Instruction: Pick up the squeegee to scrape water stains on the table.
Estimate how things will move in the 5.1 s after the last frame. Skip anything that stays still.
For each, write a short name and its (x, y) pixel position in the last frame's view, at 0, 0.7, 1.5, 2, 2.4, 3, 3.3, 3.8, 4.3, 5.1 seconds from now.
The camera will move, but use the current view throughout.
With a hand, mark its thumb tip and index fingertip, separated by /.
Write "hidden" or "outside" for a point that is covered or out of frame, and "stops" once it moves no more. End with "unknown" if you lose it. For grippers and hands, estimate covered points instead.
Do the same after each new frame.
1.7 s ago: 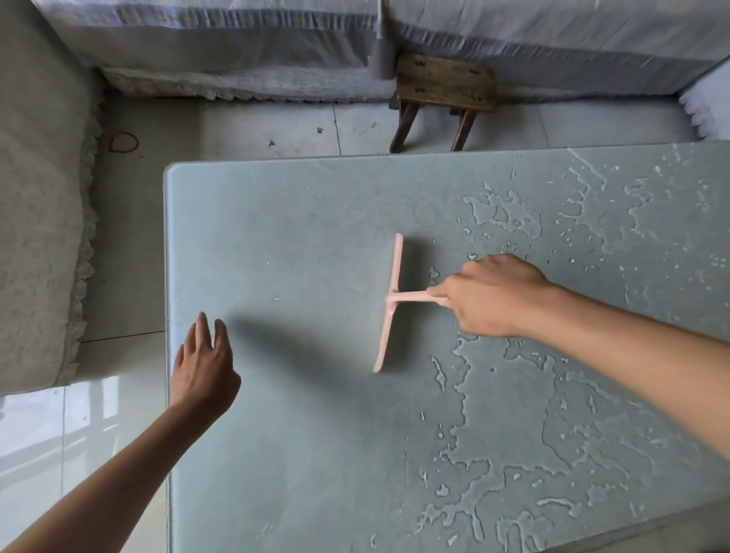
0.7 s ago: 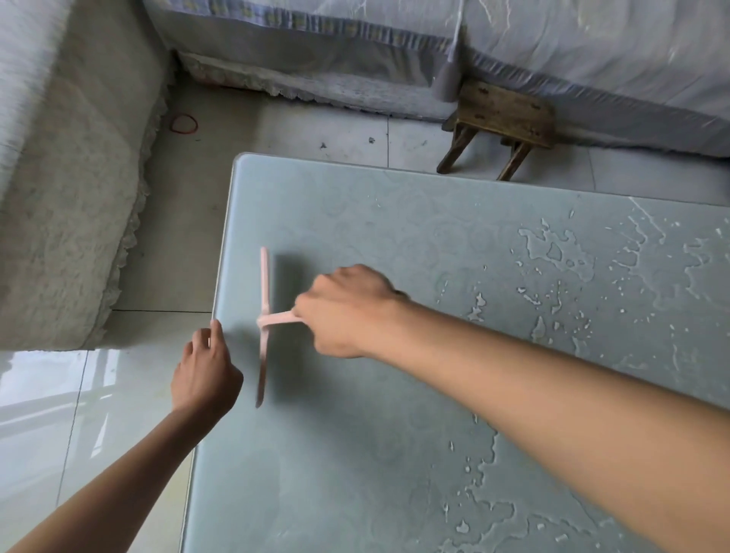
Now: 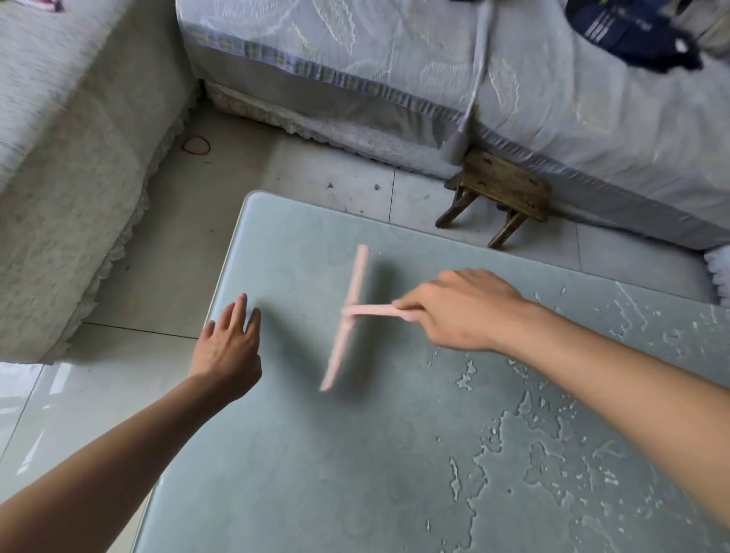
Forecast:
pink squeegee: (357, 310) (446, 295) (467, 322) (588, 390) (603, 325) (652, 362) (627, 402) (465, 323) (379, 281) (507, 396)
left hand: (249, 345)/(253, 300) (272, 334)/(275, 306) (360, 347)/(360, 322) (402, 389)/(408, 352) (431, 408)/(440, 367) (439, 429)/(443, 379) (427, 440)/(431, 391) (357, 409)/(345, 364) (332, 384)/(316, 360) (324, 383)/(314, 355)
right hand: (413, 306)/(387, 298) (493, 298)/(467, 292) (525, 344)/(493, 335) (649, 423)/(618, 410) (626, 361)/(606, 348) (654, 381)/(663, 392) (636, 449)/(626, 443) (502, 351)/(491, 340) (432, 288)/(412, 287) (562, 404)/(540, 401)

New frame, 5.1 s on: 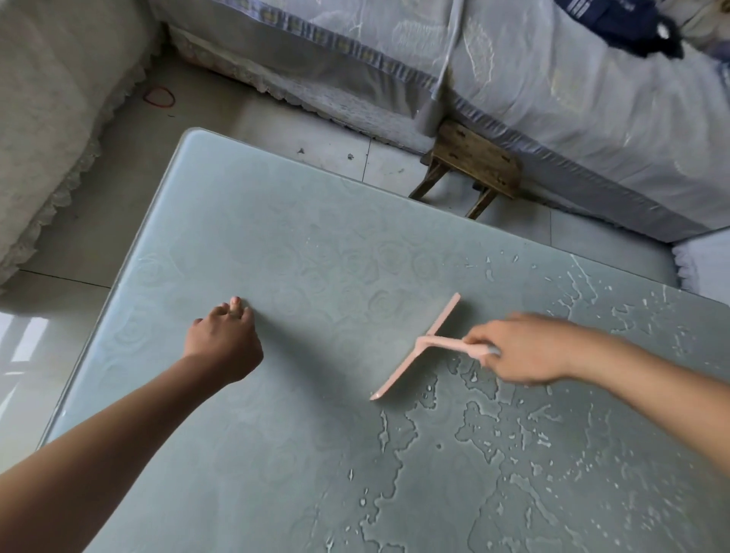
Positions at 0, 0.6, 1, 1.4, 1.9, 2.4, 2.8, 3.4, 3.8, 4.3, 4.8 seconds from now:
pink squeegee: (429, 341) (443, 331) (491, 405) (479, 479) (448, 533) outside outside outside outside outside outside
left hand: (251, 327)/(247, 301) (261, 358)/(260, 314) (300, 412)/(301, 364) (314, 499)/(303, 446) outside/(277, 534) outside outside outside outside outside outside
right hand: (480, 348)/(462, 347) (499, 362)/(475, 362) (551, 443)/(522, 420) (535, 511)/(500, 486) (510, 548)/(477, 521) outside outside outside outside outside outside

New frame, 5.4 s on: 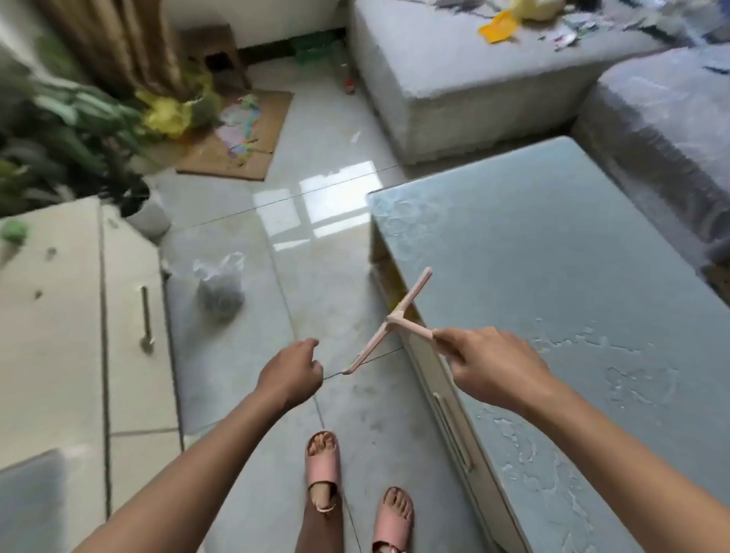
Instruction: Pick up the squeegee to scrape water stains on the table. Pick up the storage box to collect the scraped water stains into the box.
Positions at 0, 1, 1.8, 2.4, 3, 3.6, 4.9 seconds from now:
pink squeegee: (399, 322) outside outside (187, 425) (510, 338) (506, 284) (493, 240)
dirty rectangular storage box: hidden outside outside (93, 516) (359, 386) (405, 318) (391, 241)
left hand: (305, 360)/(308, 337) outside outside outside/(56, 528) (340, 419)/(327, 390) (387, 334)/(377, 315) (371, 255)/(372, 242)
right hand: (436, 345)/(421, 337) outside outside (248, 462)/(246, 438) (559, 386)/(550, 355) (526, 315)/(518, 299) (519, 268)/(512, 263)

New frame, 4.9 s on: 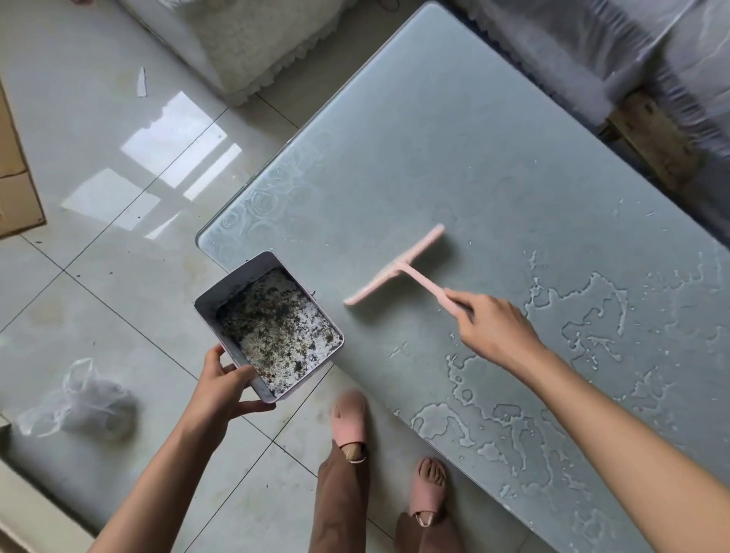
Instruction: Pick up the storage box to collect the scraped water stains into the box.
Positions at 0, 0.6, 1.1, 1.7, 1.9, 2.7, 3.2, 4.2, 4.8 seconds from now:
pink squeegee: (405, 267) (266, 218) (333, 281) (265, 292) (211, 257) (249, 317) (338, 350) (430, 303) (550, 391)
dirty rectangular storage box: (269, 327) (232, 339) (204, 352) (177, 377) (180, 381) (198, 392) (229, 386) (293, 406) (367, 483)
left hand: (251, 376)/(243, 343) (213, 392)/(207, 360) (185, 408)/(176, 377) (161, 435)/(153, 403) (166, 437)/(155, 406) (185, 445)/(171, 415) (211, 436)/(199, 406) (268, 460)/(256, 417) (370, 547)/(333, 504)
right hand: (454, 306)/(441, 291) (311, 236)/(300, 234) (355, 285)/(349, 278) (284, 294)/(287, 288) (242, 264)/(243, 256) (298, 336)/(295, 329) (383, 373)/(380, 363) (481, 333)/(468, 317) (647, 416)/(657, 412)

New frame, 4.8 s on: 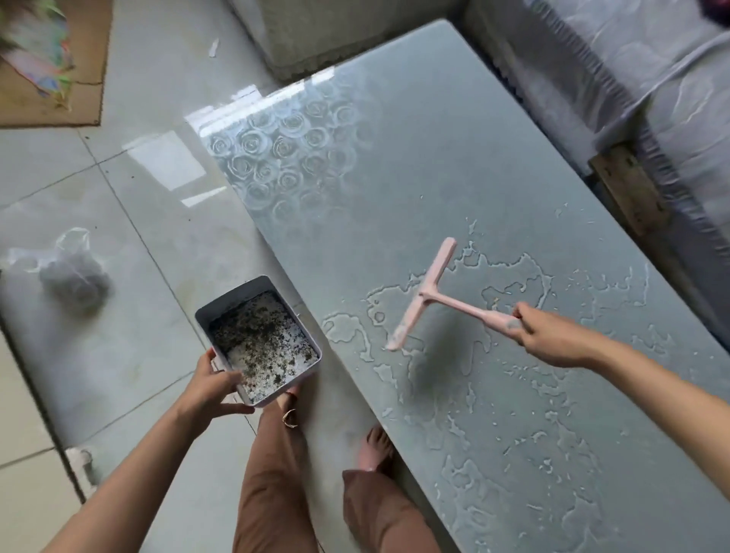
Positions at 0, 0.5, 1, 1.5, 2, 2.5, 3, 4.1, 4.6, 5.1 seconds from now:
pink squeegee: (435, 296) (449, 311) (422, 304) (410, 302) (387, 310) (375, 302) (359, 304) (339, 276) (336, 285) (332, 288)
dirty rectangular storage box: (259, 341) (281, 388) (303, 359) (303, 359) (301, 356) stops
left hand: (239, 385)/(224, 349) (266, 421)/(244, 389) (288, 392)/(265, 362) (289, 390)/(265, 360) (287, 385)/(263, 358) stops
right hand: (507, 328)/(517, 328) (513, 307)/(529, 304) (488, 293)/(488, 292) (463, 284)/(468, 283) (439, 285)/(442, 284) (424, 276)/(427, 277) (407, 271)/(409, 270) (374, 317)/(366, 295) (368, 323)/(354, 299) (368, 331)/(349, 308)

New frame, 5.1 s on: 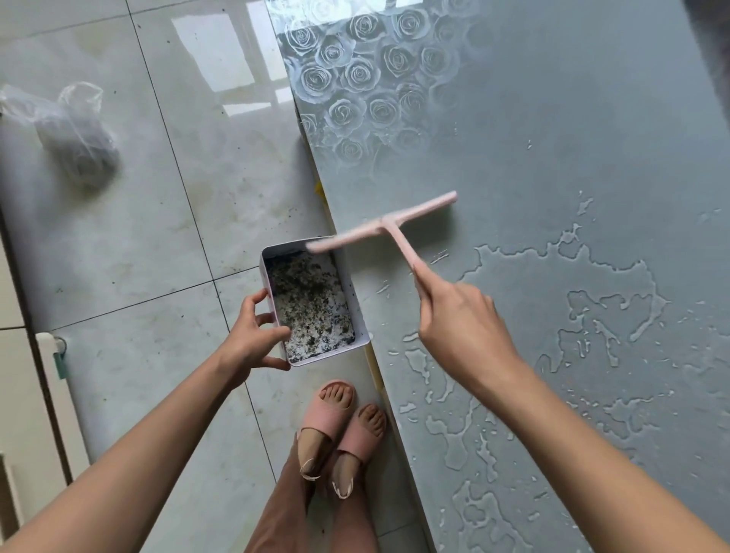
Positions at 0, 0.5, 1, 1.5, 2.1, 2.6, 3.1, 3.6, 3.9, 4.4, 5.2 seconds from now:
pink squeegee: (392, 228) (444, 285) (383, 289) (370, 251) (473, 151) outside (436, 123) (546, 66) (565, 155) (630, 210) outside
dirty rectangular storage box: (314, 301) (315, 306) (314, 310) (312, 312) (267, 271) (255, 113) (250, 17) (354, 35) (415, 49) (501, 77) (587, 83)
left hand: (288, 335)/(267, 290) (288, 339)/(270, 294) (291, 341)/(272, 298) (286, 340)/(269, 295) (230, 318)/(214, 268) (199, 133)/(200, 92) (185, 22)/outside (298, 30)/(318, 6) (360, 39)/(379, 18) (450, 75)/(469, 47) (547, 78)/(555, 50)
right hand: (425, 303)/(407, 264) (529, 327)/(504, 303) (459, 318)/(429, 295) (425, 293)/(401, 268) (532, 247)/(518, 202) (425, 41)/(411, 26) (466, 194)/(463, 162) (561, 123)/(551, 107) (607, 200)/(581, 185) (668, 246)/(642, 214) outside

